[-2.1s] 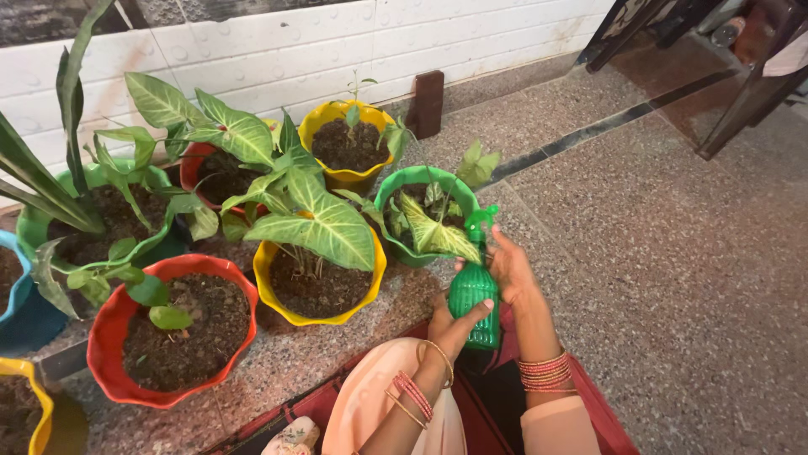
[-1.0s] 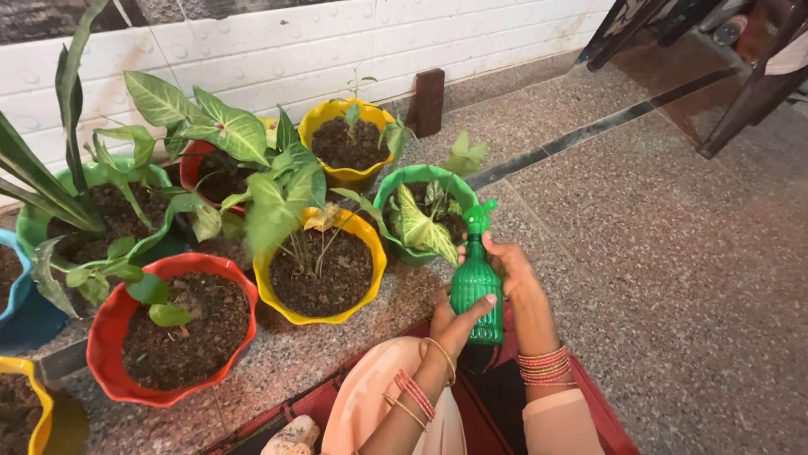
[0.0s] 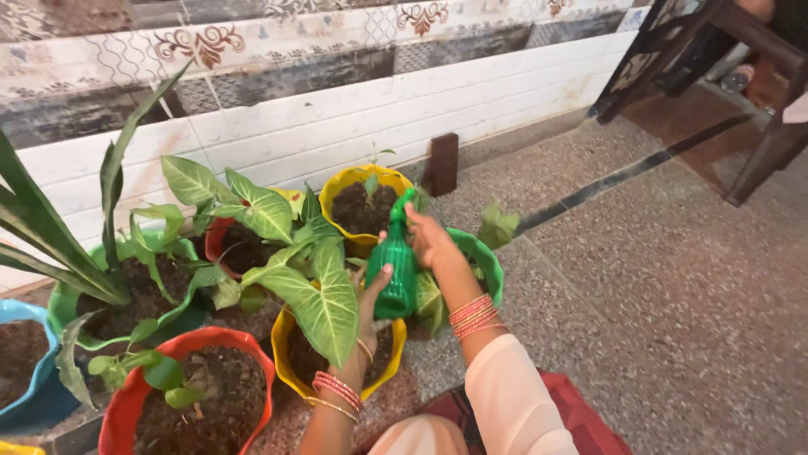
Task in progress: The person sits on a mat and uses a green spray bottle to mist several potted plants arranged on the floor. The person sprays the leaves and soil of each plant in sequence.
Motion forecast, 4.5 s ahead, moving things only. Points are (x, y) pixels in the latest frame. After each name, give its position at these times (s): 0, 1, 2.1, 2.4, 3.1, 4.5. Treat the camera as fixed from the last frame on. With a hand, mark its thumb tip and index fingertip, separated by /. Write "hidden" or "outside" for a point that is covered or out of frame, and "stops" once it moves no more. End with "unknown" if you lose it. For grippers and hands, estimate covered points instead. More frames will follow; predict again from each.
green spray bottle: (394, 265) (396, 264) (252, 288) (185, 339) (240, 318) (145, 349)
left hand: (389, 267)/(373, 262) (396, 270)/(375, 267) (243, 385)/(218, 298) (143, 382)/(158, 355) (188, 350)/(202, 340) (164, 384)/(164, 367)
right hand: (406, 203)/(394, 218) (403, 206)/(390, 224) (283, 157)/(236, 171) (170, 259)/(180, 275) (241, 254)/(245, 265) (82, 285)/(100, 318)

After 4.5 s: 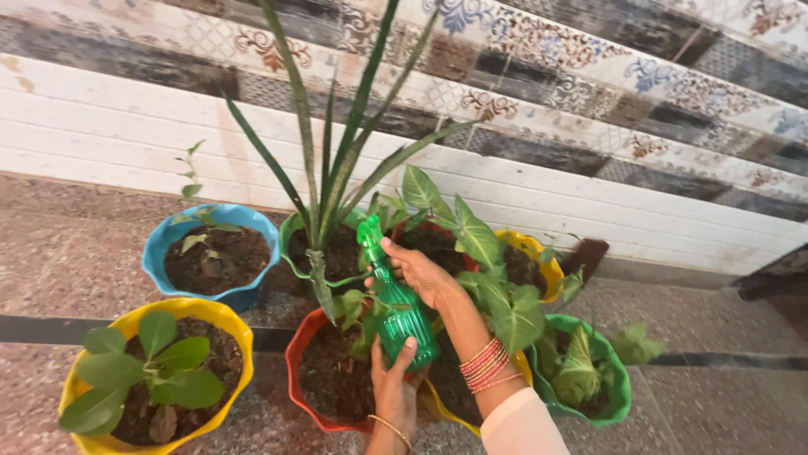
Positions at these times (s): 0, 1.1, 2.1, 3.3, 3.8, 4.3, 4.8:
green spray bottle: (396, 307) (385, 303) (282, 311) (229, 334) (227, 332) (250, 430) outside
left hand: (410, 342)/(391, 326) (396, 332)/(380, 324) (286, 388)/(283, 313) (215, 379)/(223, 359) (210, 377)/(218, 358) outside/(250, 429) outside
right hand: (386, 241)/(372, 267) (375, 244)/(363, 266) (282, 246)/(268, 244) (203, 274)/(214, 296) (202, 277)/(210, 296) (230, 349)/(211, 368) outside

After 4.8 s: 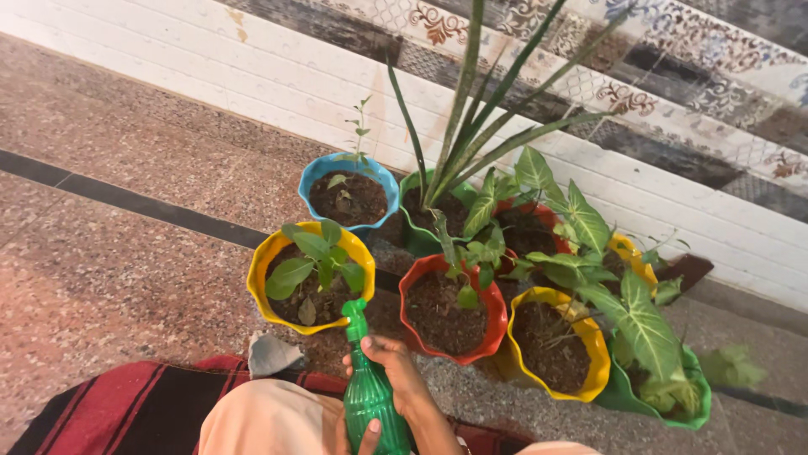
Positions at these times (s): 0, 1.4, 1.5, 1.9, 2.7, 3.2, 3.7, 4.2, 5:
green spray bottle: (370, 392) (430, 431) (465, 434) (505, 429) (498, 434) (513, 441) outside stops
left hand: (374, 401)/(366, 370) (389, 423)/(398, 387) outside/(445, 411) outside/(482, 418) outside/(471, 418) outside/(497, 423) outside/(588, 447) stops
right hand: (365, 337)/(353, 345) (452, 368)/(428, 370) (495, 376)/(462, 374) (529, 376)/(505, 367) (544, 386)/(506, 373) (548, 389)/(521, 380) (682, 422)/(630, 406) (651, 416)/(617, 404) (656, 416)/(614, 405)

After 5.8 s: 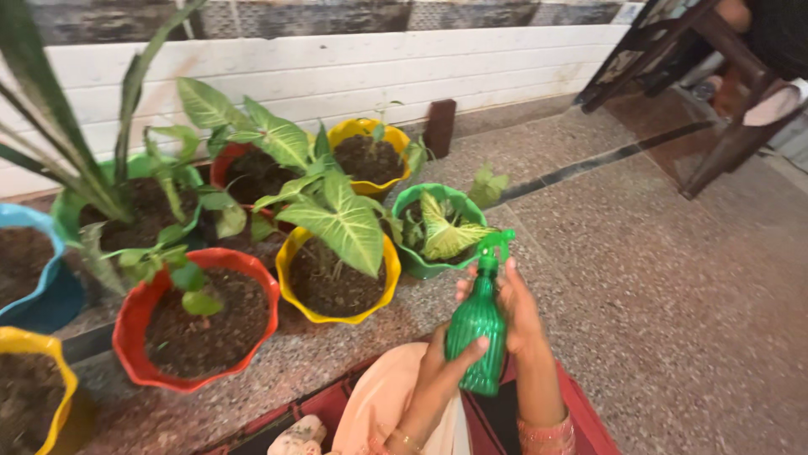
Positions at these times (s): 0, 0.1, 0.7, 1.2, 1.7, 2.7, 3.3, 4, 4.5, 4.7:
green spray bottle: (478, 322) (491, 310) (487, 303) (485, 303) (486, 305) (469, 273) (395, 199) (396, 206) stops
left hand: (479, 341)/(468, 324) (493, 324)/(485, 314) (493, 313)/(483, 305) (487, 313)/(479, 309) (489, 315)/(478, 309) (463, 279)/(455, 273) (387, 203)/(374, 201) (389, 223)/(385, 226) (390, 227)/(384, 228) (388, 233)/(385, 230)
right hand: (511, 261)/(470, 273) (520, 253)/(481, 265) (504, 252)/(475, 264) (495, 257)/(475, 265) (495, 258)/(476, 264) (500, 206)/(469, 220) (404, 143)/(387, 160) (405, 153)/(391, 173) (406, 150)/(392, 176) (401, 162)/(393, 175)

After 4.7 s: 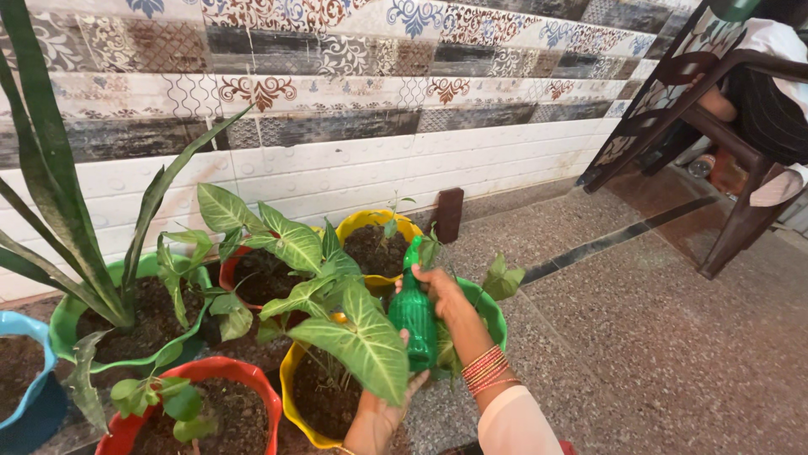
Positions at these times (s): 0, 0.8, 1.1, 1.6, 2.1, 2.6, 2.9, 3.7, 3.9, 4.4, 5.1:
green spray bottle: (413, 313) (234, 372) (234, 388) (237, 381) (229, 385) (232, 383) (207, 389) (208, 391) (204, 391) (198, 392) (195, 402)
left hand: (402, 343)/(398, 335) outside/(208, 388) (184, 431)/(206, 430) (182, 424)/(202, 416) (175, 429)/(196, 418) (174, 435)/(195, 417) (222, 443)/(203, 415) (225, 432)/(213, 407) (222, 430)/(208, 406) (215, 436)/(200, 416) (212, 454)/(193, 442)
right hand: (414, 262)/(406, 274) (259, 270)/(241, 278) (225, 320)/(228, 326) (249, 304)/(251, 321) (241, 299)/(242, 319) (238, 312)/(241, 319) (196, 307)/(180, 331) (160, 333)/(188, 336) (164, 346)/(171, 353) (157, 340)/(166, 354) (163, 342)/(167, 351)

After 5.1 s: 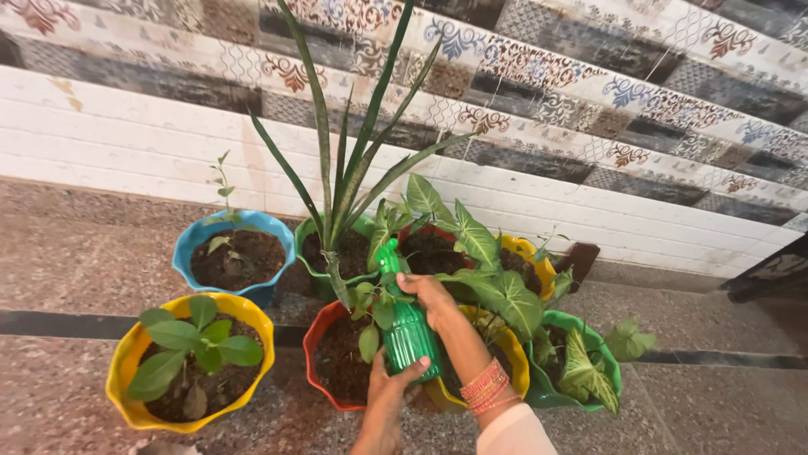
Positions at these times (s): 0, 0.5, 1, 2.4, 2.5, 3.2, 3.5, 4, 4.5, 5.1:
green spray bottle: (405, 322) (366, 386) (262, 350) (253, 398) (257, 449) outside outside outside outside outside
left hand: (423, 361)/(391, 349) outside/(336, 390) (260, 392)/(246, 374) (267, 447)/(235, 418) outside/(248, 445) outside outside outside outside outside
right hand: (396, 272)/(387, 280) (392, 324)/(364, 318) (253, 295)/(247, 308) (254, 317)/(237, 328) (266, 362)/(241, 371) (250, 424)/(228, 441) (248, 432)/(228, 447) (252, 423)/(231, 441) (306, 428)/(280, 440) (421, 444)/(395, 441)

